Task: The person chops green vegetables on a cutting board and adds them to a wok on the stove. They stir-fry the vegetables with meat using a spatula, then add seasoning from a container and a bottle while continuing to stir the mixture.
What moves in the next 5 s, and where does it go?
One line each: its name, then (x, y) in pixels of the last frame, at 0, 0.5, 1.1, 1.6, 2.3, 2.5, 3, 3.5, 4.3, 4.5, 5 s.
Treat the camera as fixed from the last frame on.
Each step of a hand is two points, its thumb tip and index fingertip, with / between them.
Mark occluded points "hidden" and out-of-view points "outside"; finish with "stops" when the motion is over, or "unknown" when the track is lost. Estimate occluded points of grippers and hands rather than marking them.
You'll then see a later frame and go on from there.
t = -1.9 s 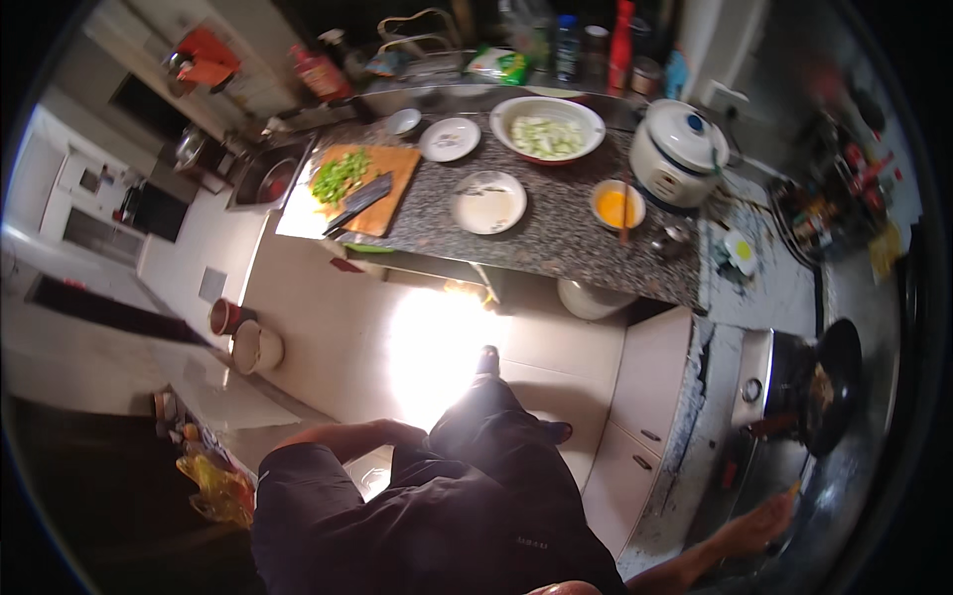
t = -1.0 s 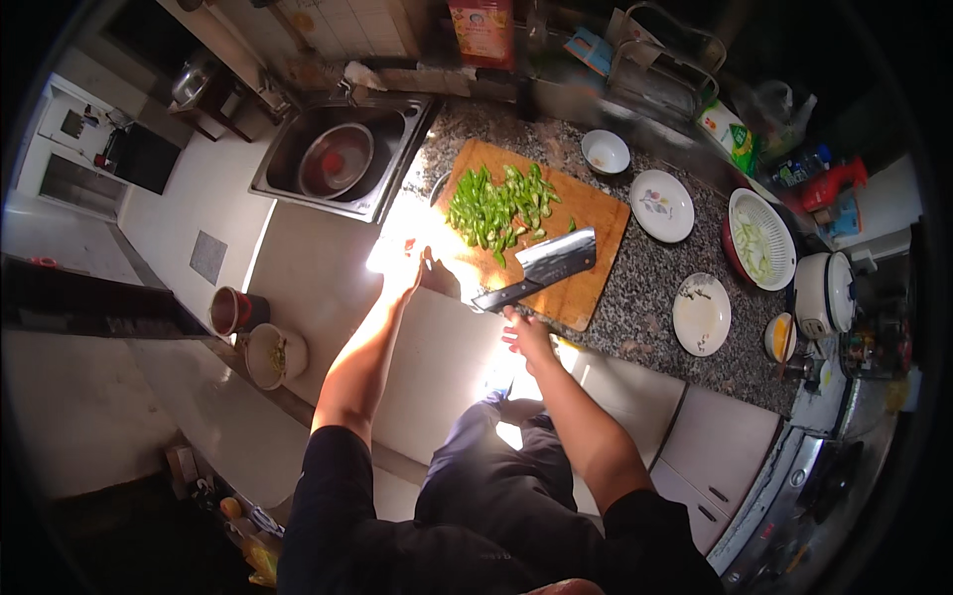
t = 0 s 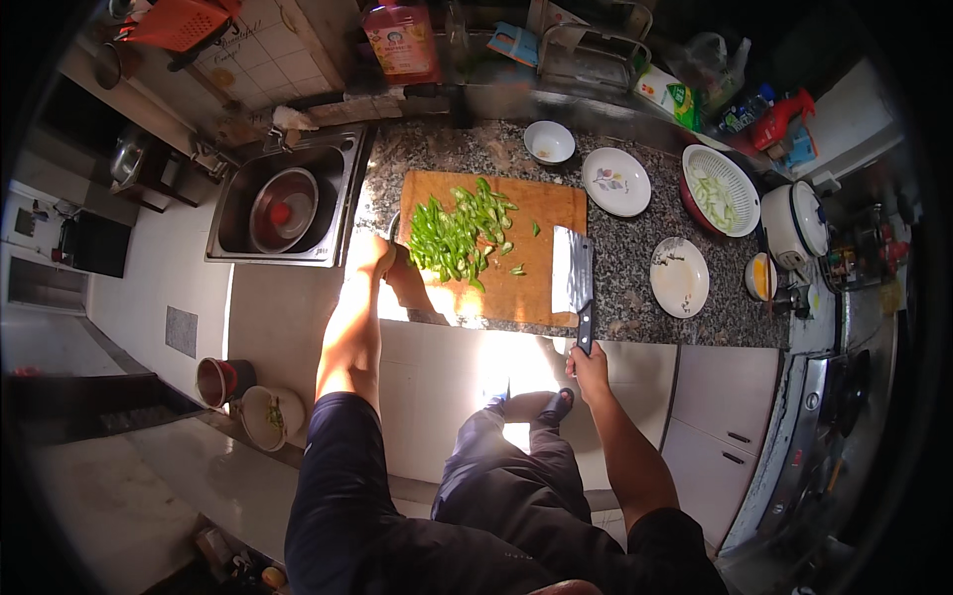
cleaver with black handle: (575, 281) (579, 264) (522, 234) (518, 261) (555, 269) (572, 282) (633, 306) (791, 364) (868, 432) (869, 424) (823, 380)
chopped green peppers: (459, 232) (459, 232) (466, 228) (463, 213) (517, 220) (536, 221) (612, 233) (804, 302) (856, 397) (856, 397) (733, 332)
left hand: (402, 279)/(382, 257) (424, 291)/(390, 257) (496, 286)/(447, 227) (513, 234)/(491, 212) (553, 247)/(544, 220) (568, 249)/(558, 222) (640, 268)/(637, 240) (806, 344)/(818, 322) (880, 389)/(879, 379) (895, 357)/(891, 359) (652, 359)/(656, 323)
right hand: (574, 347)/(575, 349) (583, 323)/(586, 329) (547, 287)/(555, 260) (527, 301)/(536, 274) (552, 324)/(564, 297) (560, 329)/(576, 303) (608, 347)/(623, 324) (759, 388)/(772, 377) (854, 445)/(862, 440) (856, 450)/(864, 441) (790, 440)/(803, 432)

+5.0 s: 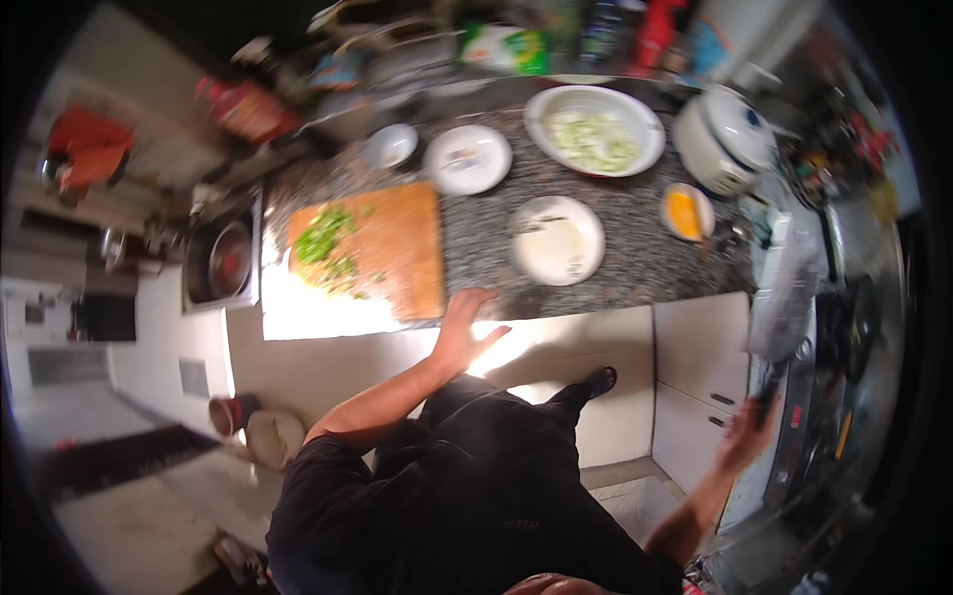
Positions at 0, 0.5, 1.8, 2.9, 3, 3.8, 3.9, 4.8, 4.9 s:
cleaver with black handle: (780, 315) (438, 245) (372, 260) (543, 227) (578, 226) (872, 343) (875, 341) (442, 279) (431, 282)
chopped green peppers: (640, 278) (356, 255) (367, 266) (512, 168) (547, 165) (853, 311) stops
left hand: (506, 339)/(496, 300) (340, 231)/(330, 211) (358, 295)/(316, 244) (553, 199)/(544, 160) (596, 201)/(591, 162) (884, 316)/(884, 289) (882, 311)/(882, 287) (371, 315)/(357, 296) (372, 301)/(367, 288)
right hand: (748, 401)/(770, 386) (463, 299)/(475, 277) (382, 316)/(398, 292) (530, 305)/(561, 275) (563, 305)/(595, 277) (858, 368)/(868, 364) (861, 368)/(871, 365) (491, 327)/(496, 300) (472, 326)/(477, 299)

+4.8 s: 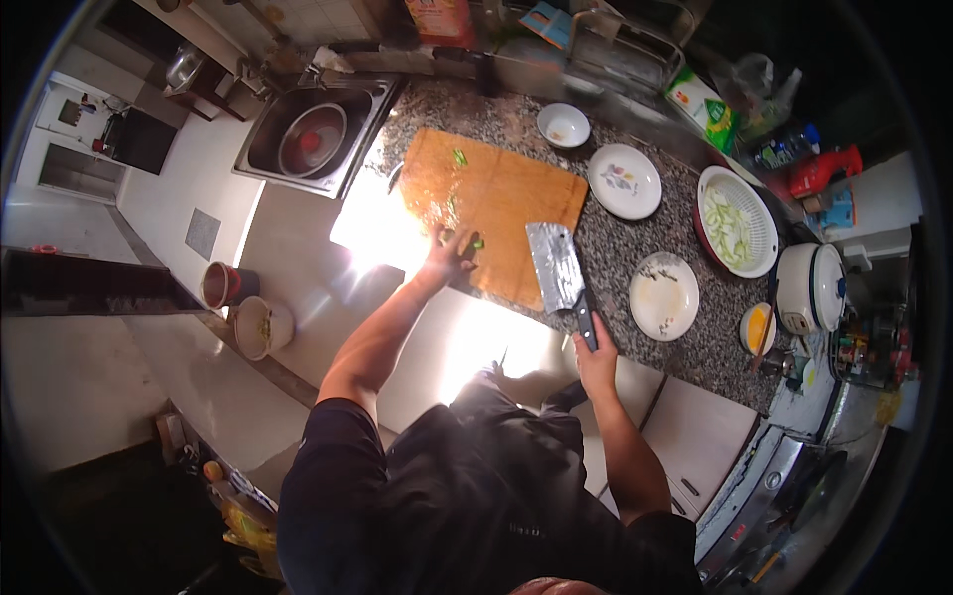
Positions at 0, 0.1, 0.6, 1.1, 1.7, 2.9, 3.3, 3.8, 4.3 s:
cleaver with black handle: (560, 274) (538, 261) (478, 150) (455, 191) (780, 397) (841, 526) (736, 391) (529, 231) (548, 235)
left hand: (469, 264)/(468, 239) (477, 251)/(480, 237) (461, 184)/(461, 158) (463, 191)/(453, 173) (713, 281)/(722, 261) (835, 414)/(833, 412) (643, 372)/(644, 379) (486, 234)/(488, 244) (521, 242)/(494, 236)
right hand: (579, 341)/(593, 319) (561, 330)/(576, 309) (531, 222)/(540, 202) (490, 270)/(503, 247) (651, 378)/(677, 363) (793, 519)/(794, 512) (640, 379)/(636, 363) (654, 422)/(655, 418) (734, 441)/(735, 445)

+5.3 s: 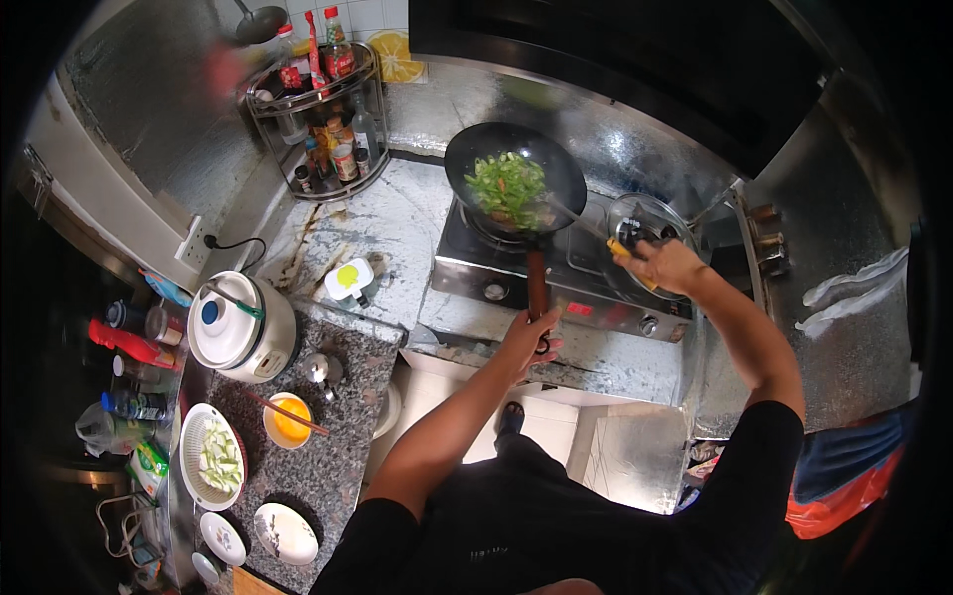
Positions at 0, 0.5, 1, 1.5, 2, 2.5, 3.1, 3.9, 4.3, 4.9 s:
metal spatula with yellow handle: (603, 238) (625, 177) (616, 188) (588, 182) (595, 187) (555, 201) (582, 179) (563, 216) (580, 218) (591, 194)
chopped green peppers: (506, 187) (506, 187) (513, 182) (498, 187) (508, 167) (492, 169) (514, 173) (495, 196) (499, 176) (502, 172)
left hand: (555, 314)/(552, 319) (550, 327)/(545, 327) (555, 322)/(549, 325) (545, 321)/(540, 325) (545, 321)/(539, 324) (544, 318)/(538, 320) (545, 321)/(538, 321) (538, 316)/(530, 319) stops
right hand: (648, 272)/(628, 261) (628, 143)/(629, 153) (628, 146)/(626, 160) (607, 179)/(605, 184) (639, 163)/(629, 171) (581, 232)/(579, 228) (629, 168)/(618, 172) (587, 236)/(586, 236) (620, 210)/(610, 214) (623, 186)/(612, 190)

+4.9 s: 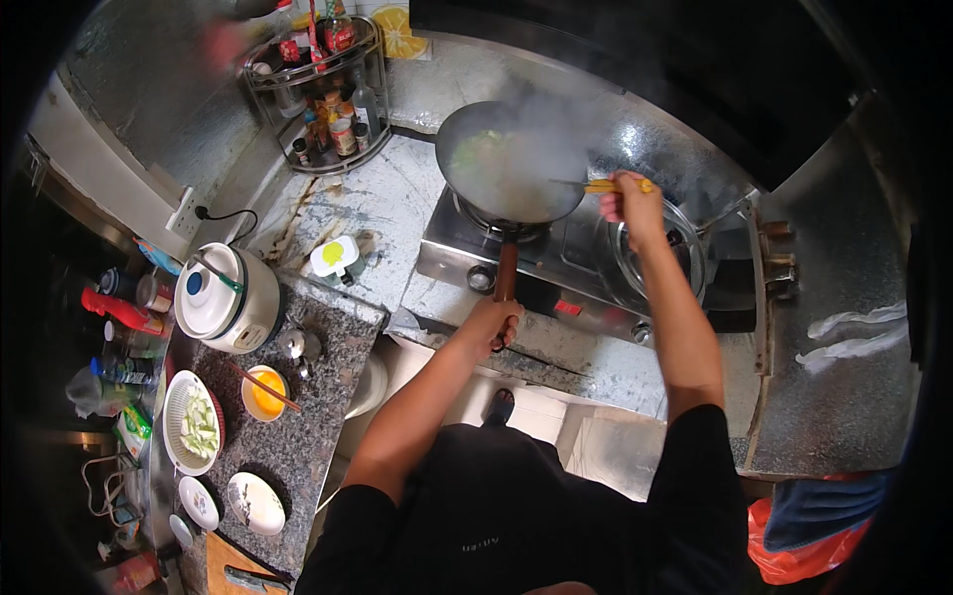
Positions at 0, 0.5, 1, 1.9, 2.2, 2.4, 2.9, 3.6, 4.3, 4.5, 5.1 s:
metal spatula with yellow handle: (581, 186) (553, 200) (570, 241) (570, 241) (570, 241) (570, 241) (557, 194) (604, 208) (593, 214) (589, 207) (556, 242)
chopped green peppers: (488, 156) (478, 155) (481, 160) (485, 168) (485, 168) (485, 168) (493, 172) (504, 176) (504, 169) (512, 171) (502, 179)
left hand: (521, 309)/(513, 312) (526, 296)/(522, 309) (398, 486)/(400, 485) (369, 577)/(366, 576) (363, 568)/(363, 568) (358, 547)/(360, 547) (383, 496)/(380, 495) (371, 470)/(372, 470) (364, 482)/(364, 483) (368, 477)/(369, 478) (365, 471)/(367, 470)
right hand: (618, 180)/(607, 183) (608, 189)/(598, 192) (612, 264)/(616, 254) (531, 410)/(530, 410) (579, 368)/(575, 364) (606, 317)/(609, 306) (561, 187)/(555, 184) (621, 186)/(612, 193) (609, 195)/(599, 200) (600, 189)/(596, 197) (560, 248)/(567, 236)

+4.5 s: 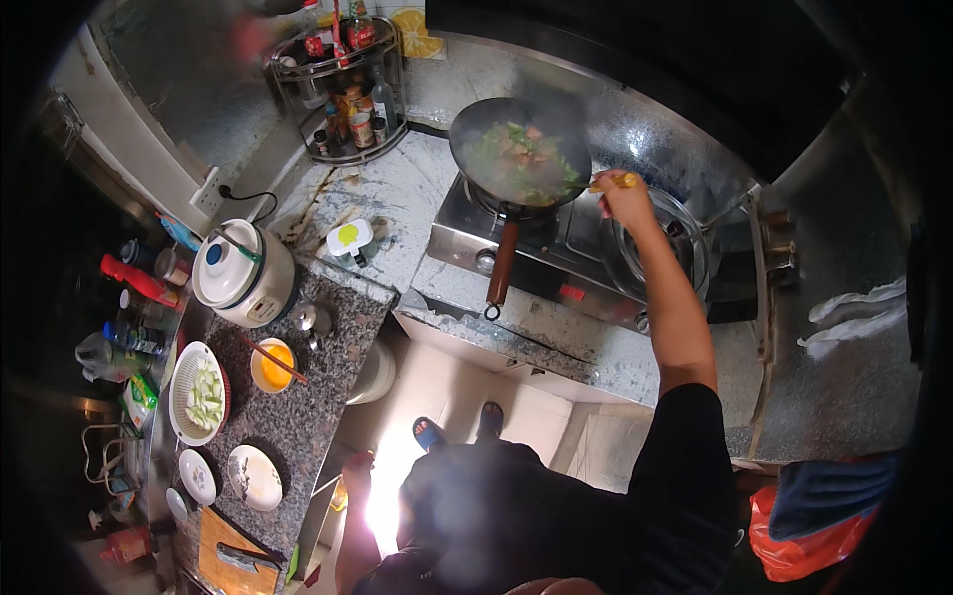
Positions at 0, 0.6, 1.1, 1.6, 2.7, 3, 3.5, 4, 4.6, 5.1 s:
metal spatula with yellow handle: (590, 186) (560, 219) (547, 223) stops
seasoning box with white flip lid: (350, 238) (350, 238) (350, 238) (350, 238) (350, 238) (346, 240) (380, 331) (365, 416) (356, 428) (359, 412)
small dark seasoning spoon: hidden hidden hidden hidden hidden hidden (381, 312) (346, 399) (347, 405) (343, 394)
left hand: (370, 456)/(371, 458) (368, 450)/(369, 450) (402, 442)/(391, 432) (401, 467)/(395, 458) (379, 290)/(383, 292) (357, 249)/(368, 259) (380, 366)/(381, 352) (374, 457)/(367, 436) (372, 464)/(365, 447) (370, 449)/(366, 436)
right hand: (602, 175)/(599, 182) (565, 230)/(572, 220) (531, 431)/(547, 414) (542, 483)/(543, 484) (493, 459)/(498, 459) (539, 461)/(542, 462) (500, 421)/(505, 416) (395, 407)/(378, 396) (382, 431)/(368, 419) (390, 429)/(369, 417)

